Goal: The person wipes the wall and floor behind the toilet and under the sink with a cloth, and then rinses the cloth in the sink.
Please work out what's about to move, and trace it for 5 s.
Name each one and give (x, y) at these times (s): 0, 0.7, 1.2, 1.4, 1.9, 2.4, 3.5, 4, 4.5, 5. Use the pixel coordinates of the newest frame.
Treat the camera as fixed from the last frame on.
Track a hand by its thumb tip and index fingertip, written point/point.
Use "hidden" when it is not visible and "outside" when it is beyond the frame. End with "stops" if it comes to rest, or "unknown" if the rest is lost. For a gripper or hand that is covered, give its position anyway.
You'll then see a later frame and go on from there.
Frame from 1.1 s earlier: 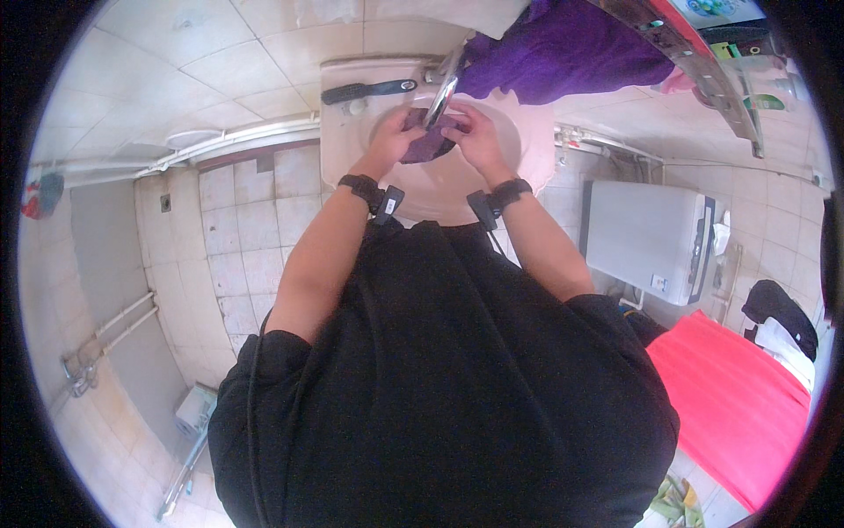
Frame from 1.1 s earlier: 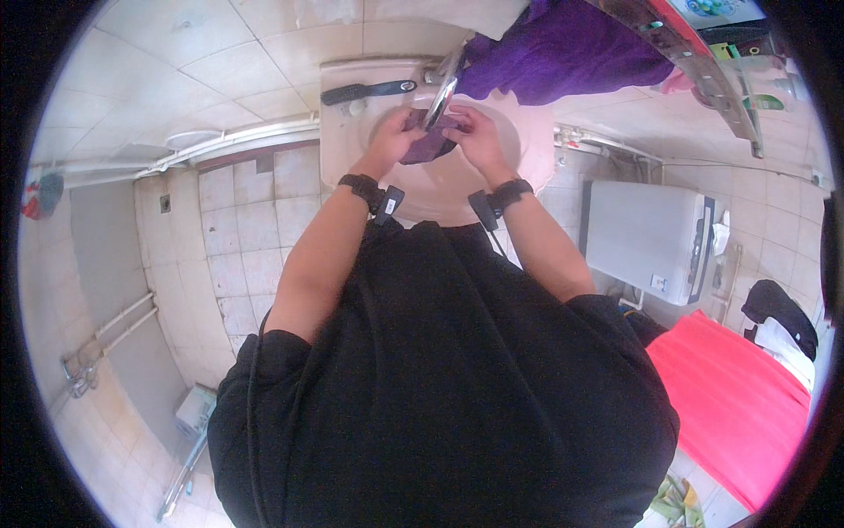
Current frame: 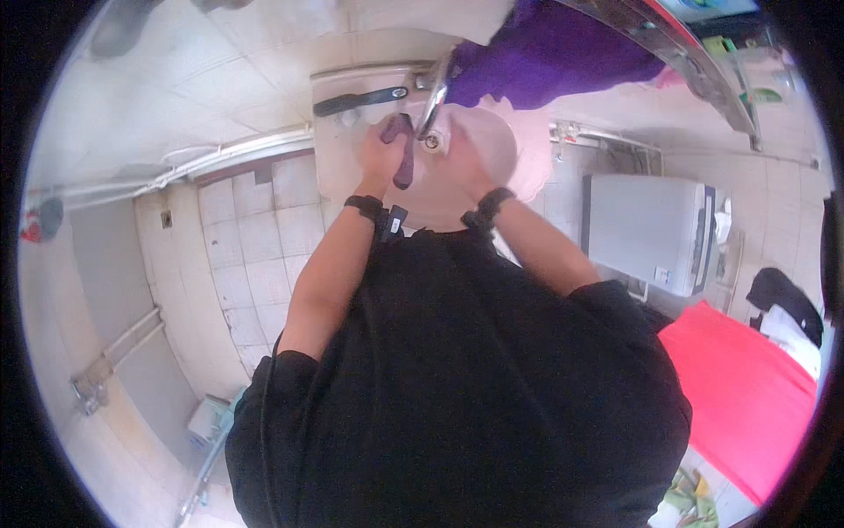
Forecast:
small purple cloth with black edge: (402, 143) (428, 163) (418, 162) (414, 149) (421, 159) (423, 165) (416, 160) (423, 169) stops
left hand: (398, 134)/(387, 127) (423, 156)/(427, 148) (420, 176)/(406, 169) (412, 155)/(407, 157) (414, 150)/(417, 157) (423, 180)/(423, 169) (408, 165)/(412, 147) (425, 187)/(421, 188) (411, 177)/(409, 168) (406, 165)/(411, 159)
right hand: (436, 152)/(451, 116) (447, 170)/(448, 150) (432, 177)/(437, 152) (423, 187)/(450, 150) (431, 165)/(436, 136) (443, 169)/(424, 148) (420, 165)/(422, 139) (439, 170)/(430, 146) (429, 178)/(431, 170) (411, 186)/(414, 189)

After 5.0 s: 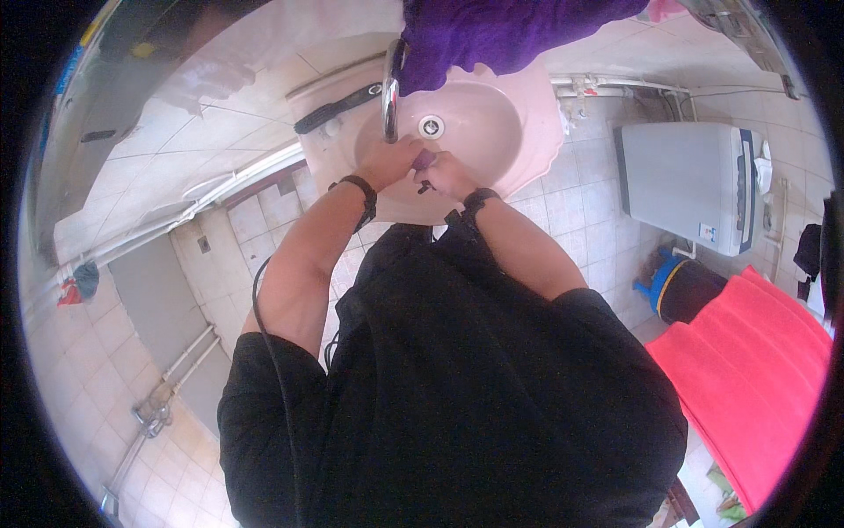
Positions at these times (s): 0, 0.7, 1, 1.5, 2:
small purple cloth with black edge: (423, 161) (432, 161) (414, 137) (395, 143) (414, 138)
left hand: (410, 157)/(414, 149) (419, 162)/(421, 152) (408, 158)/(399, 151) (395, 143)/(402, 137) (405, 140)/(413, 133)
right hand: (418, 178)/(423, 180) (425, 177)/(426, 174) (433, 131)/(441, 106) (442, 83)/(460, 68) (441, 115)/(455, 93)

